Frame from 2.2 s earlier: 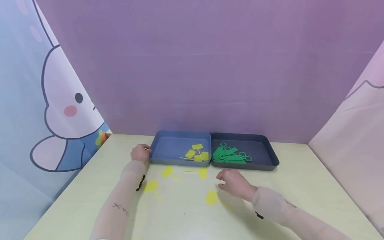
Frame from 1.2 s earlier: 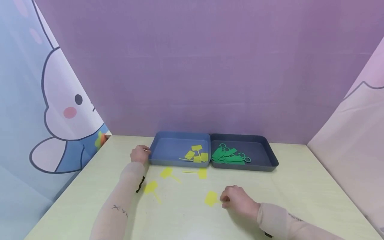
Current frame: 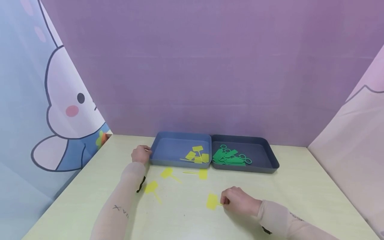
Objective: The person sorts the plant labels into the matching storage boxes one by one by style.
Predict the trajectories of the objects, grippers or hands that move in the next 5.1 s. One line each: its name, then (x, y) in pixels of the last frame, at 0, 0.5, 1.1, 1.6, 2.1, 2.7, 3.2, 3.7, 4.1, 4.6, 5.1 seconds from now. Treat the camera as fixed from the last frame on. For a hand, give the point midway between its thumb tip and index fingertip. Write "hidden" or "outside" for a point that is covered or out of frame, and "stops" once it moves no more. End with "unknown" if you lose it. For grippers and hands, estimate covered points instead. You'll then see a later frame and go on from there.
yellow T-shaped plant label: (212, 201) (212, 201) (211, 187) (212, 173) (210, 161) (202, 151) (193, 147) (190, 147) (188, 150) stops
right hand: (223, 206) (222, 205) (221, 192) (221, 179) (218, 168) (208, 157) (200, 155) (199, 152) (197, 154) stops

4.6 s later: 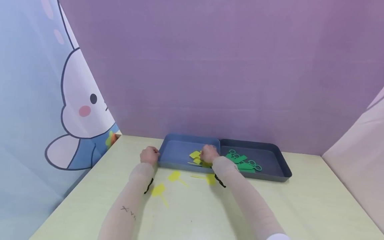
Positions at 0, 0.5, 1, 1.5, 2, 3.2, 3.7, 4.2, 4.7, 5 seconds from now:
right hand: (202, 158) (203, 156) (202, 156) (200, 157) (201, 156) (201, 152) (200, 160) (203, 173) (200, 179) (198, 178)

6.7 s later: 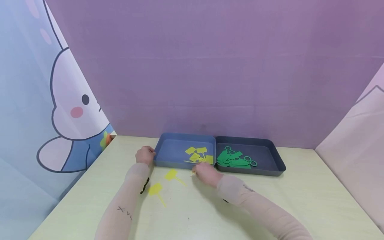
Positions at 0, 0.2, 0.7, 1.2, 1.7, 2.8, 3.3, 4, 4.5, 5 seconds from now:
right hand: (194, 174) (194, 171) (193, 164) (184, 152) (178, 150) (172, 150) (172, 153) (174, 156) stops

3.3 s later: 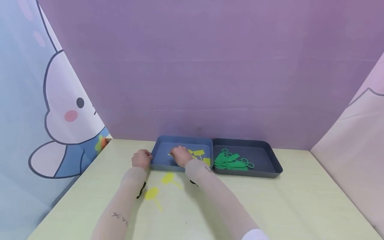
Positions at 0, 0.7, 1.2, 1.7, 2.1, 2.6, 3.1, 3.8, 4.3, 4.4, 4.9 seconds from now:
right hand: (169, 156) (172, 159) (174, 160) (173, 159) (172, 159) (170, 159) (170, 167) (172, 179) (176, 184) stops

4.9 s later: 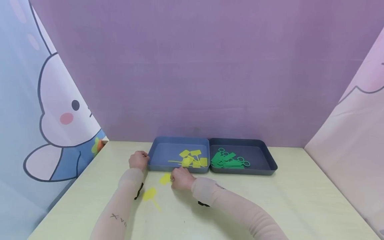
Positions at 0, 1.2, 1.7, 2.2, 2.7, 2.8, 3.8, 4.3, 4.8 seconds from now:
yellow T-shaped plant label: (166, 178) (166, 178) (166, 179) (166, 180) (166, 176) (166, 175) (175, 155) stops
right hand: (175, 184) (173, 184) (173, 185) (173, 184) (173, 179) (173, 178) (181, 159) (182, 157) (184, 161)

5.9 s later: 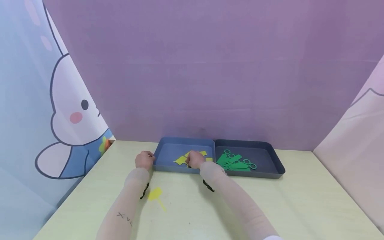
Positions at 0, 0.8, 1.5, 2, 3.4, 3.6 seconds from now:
right hand: (186, 165) (183, 160) (169, 177) (160, 200) (165, 203) (166, 203)

